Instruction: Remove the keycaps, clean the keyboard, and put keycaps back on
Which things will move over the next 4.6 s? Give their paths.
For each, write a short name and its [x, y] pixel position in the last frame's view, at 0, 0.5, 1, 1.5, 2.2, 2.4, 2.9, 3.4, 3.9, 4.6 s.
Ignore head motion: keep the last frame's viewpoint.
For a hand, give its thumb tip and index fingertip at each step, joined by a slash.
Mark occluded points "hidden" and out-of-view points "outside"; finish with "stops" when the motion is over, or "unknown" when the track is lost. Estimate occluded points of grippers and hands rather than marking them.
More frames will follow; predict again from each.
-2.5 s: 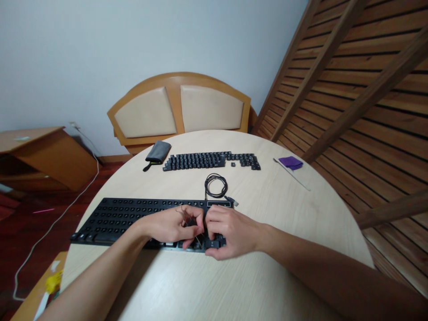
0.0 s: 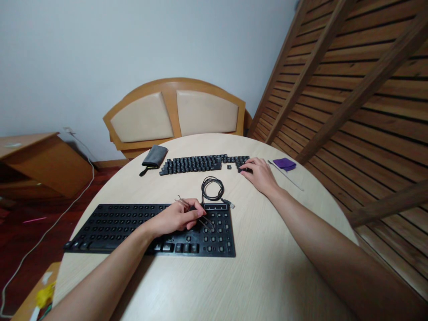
black keyboard: [152, 230] [152, 230] [162, 237] [229, 234] [231, 241] [231, 240] [238, 215] [250, 209] [247, 212] [256, 210]
coiled black cable: [213, 189] [213, 189] [213, 189] [213, 189] [267, 186] [271, 184] [279, 177] [278, 174] stops
wire keycap puller: [192, 210] [182, 195] [178, 191] [195, 207] [205, 262] [207, 262] [216, 242] [188, 204] [178, 195] [180, 202]
left hand: [207, 212]/[201, 217] [195, 193]/[194, 199] [189, 186]/[189, 191] [205, 210]/[207, 209] [218, 282]/[223, 285] [219, 282]/[226, 285] [223, 248]/[230, 248] [195, 204]/[201, 204] [185, 194]/[179, 204] [171, 238]/[183, 207]
right hand: [242, 171]/[239, 169] [220, 194]/[219, 190] [219, 225]/[210, 209] [278, 219]/[264, 203] [277, 179]/[273, 174] [275, 183]/[267, 178] [273, 190]/[279, 169] [276, 177]/[281, 170] [214, 186]/[213, 181] [171, 211]/[179, 203]

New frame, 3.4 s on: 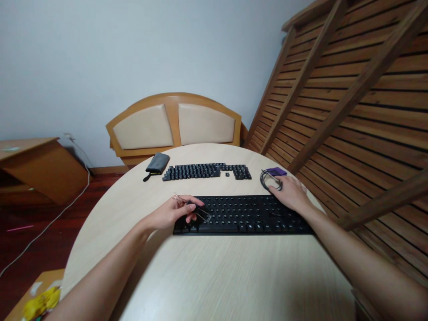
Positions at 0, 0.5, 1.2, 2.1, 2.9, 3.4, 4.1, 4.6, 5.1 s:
wire keycap puller: [191, 207] [182, 198] [184, 205] [182, 209] [180, 211] [181, 211] [184, 203] [188, 197] [190, 195]
small black keycap: [178, 229] [178, 229] [178, 229] [178, 229] [178, 229] [178, 229] [177, 225] [178, 212] [180, 208]
left hand: [198, 206]/[202, 207] [189, 198]/[182, 207] [174, 239]/[185, 211] [181, 240]/[186, 224] [180, 240]/[186, 222] [180, 239]/[181, 229] [181, 233]/[176, 227] [182, 216]/[179, 206] [183, 212]/[184, 207]
right hand: [269, 185]/[274, 178] [214, 191]/[213, 186] [176, 213]/[182, 206] [178, 217]/[177, 211] [175, 219]/[173, 221] [175, 219]/[173, 224] [174, 209]/[173, 213] [179, 201]/[178, 202] [182, 200]/[183, 198]

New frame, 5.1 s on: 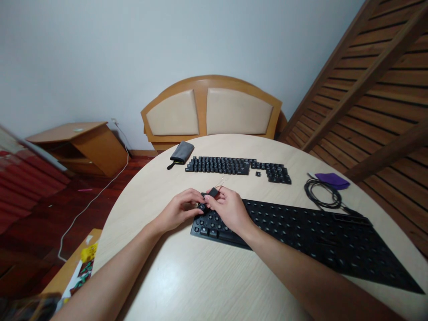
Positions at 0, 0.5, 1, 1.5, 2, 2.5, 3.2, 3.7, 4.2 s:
wire keycap puller: [213, 193] [214, 191] [214, 194] [213, 195] [211, 196] [215, 206] [213, 214] stops
small black keycap: [201, 207] [187, 174] stops
left hand: [204, 211]/[205, 205] [188, 177]/[188, 174] [183, 176]/[185, 173] [183, 175]/[186, 171] [191, 183]/[193, 182] [205, 244]/[214, 222] [206, 245]/[217, 216] [207, 247]/[217, 222] [206, 242]/[206, 229]
right hand: [203, 197]/[205, 195] [205, 195]/[207, 195] [206, 197]/[206, 196] [205, 199]/[205, 198] [202, 199]/[203, 202] [208, 209]/[205, 207] [205, 219]/[199, 215] [203, 221]/[197, 218] [204, 222]/[203, 221]

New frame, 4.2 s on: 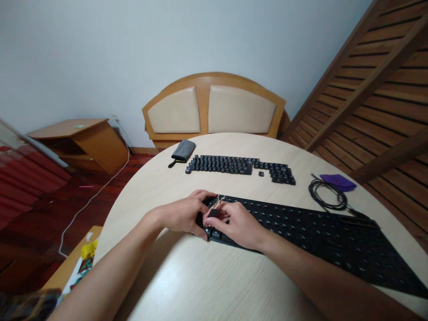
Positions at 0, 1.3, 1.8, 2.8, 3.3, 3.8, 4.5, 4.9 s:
wire keycap puller: [215, 213] [232, 194] [230, 196] [229, 198] [229, 198] [228, 200] [227, 205] [227, 206]
small black keycap: [208, 230] [208, 206] [194, 174] stops
left hand: [207, 242]/[208, 229] [210, 212]/[210, 207] [195, 175]/[196, 173] [192, 173]/[194, 171] [207, 194]/[209, 191] [219, 252]/[224, 211] [222, 250]/[218, 217] [219, 250]/[215, 220]
right hand: [206, 222]/[205, 221] [223, 192]/[226, 196] [221, 195]/[223, 197] [219, 197]/[222, 200] [219, 196]/[221, 203] [220, 198]/[223, 207] [218, 209]/[219, 215] [218, 210]/[217, 215]

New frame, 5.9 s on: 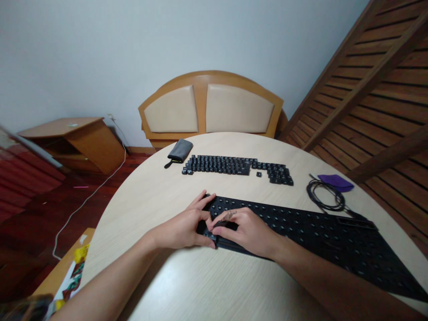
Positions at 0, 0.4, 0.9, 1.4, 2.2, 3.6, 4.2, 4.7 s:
wire keycap puller: [221, 223] [221, 217] [221, 216] [225, 206] [233, 194] [232, 197] [235, 195] [237, 211]
small black keycap: [212, 236] [212, 236] [212, 236] [212, 225] [206, 199] [195, 171] stops
left hand: [216, 252]/[209, 234] [218, 251]/[208, 236] [218, 250]/[207, 234] [215, 234]/[211, 221] [209, 201]/[207, 197] [195, 174]/[197, 171] [204, 201]/[206, 194] [222, 249]/[217, 218]
right hand: [211, 231]/[207, 231] [212, 224]/[209, 232] [213, 221]/[212, 231] [217, 211]/[213, 216] [225, 197]/[225, 203] [224, 201]/[224, 208] [228, 194]/[228, 208] [228, 212]/[229, 223]

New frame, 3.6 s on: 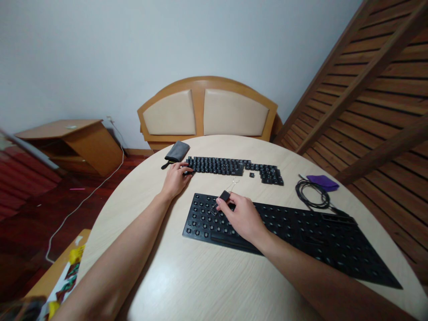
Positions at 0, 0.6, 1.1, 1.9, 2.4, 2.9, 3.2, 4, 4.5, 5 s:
wire keycap puller: [225, 196] [228, 194] [228, 208] [223, 216] [219, 222] [223, 216] [224, 206] [245, 187] stops
black spacebar keycap: [232, 239] [232, 239] [232, 239] [232, 239] [232, 239] [232, 239] [232, 239] [235, 237] [228, 226] [214, 202]
left hand: [191, 174]/[193, 172] [198, 200]/[201, 194] [214, 244]/[210, 215] [220, 251]/[216, 231] [221, 250]/[222, 229] [220, 248]/[211, 234] [221, 243]/[211, 232] [222, 241]/[226, 228] [212, 225]/[221, 220] [200, 201]/[205, 199]
right hand: [218, 200]/[218, 206] [221, 193]/[221, 207] [219, 209]/[221, 220] [216, 219]/[212, 228] [212, 227]/[208, 229] [214, 223]/[210, 231] [216, 212]/[216, 225] [234, 187]/[234, 194] [237, 184]/[236, 192] [239, 184]/[236, 191]

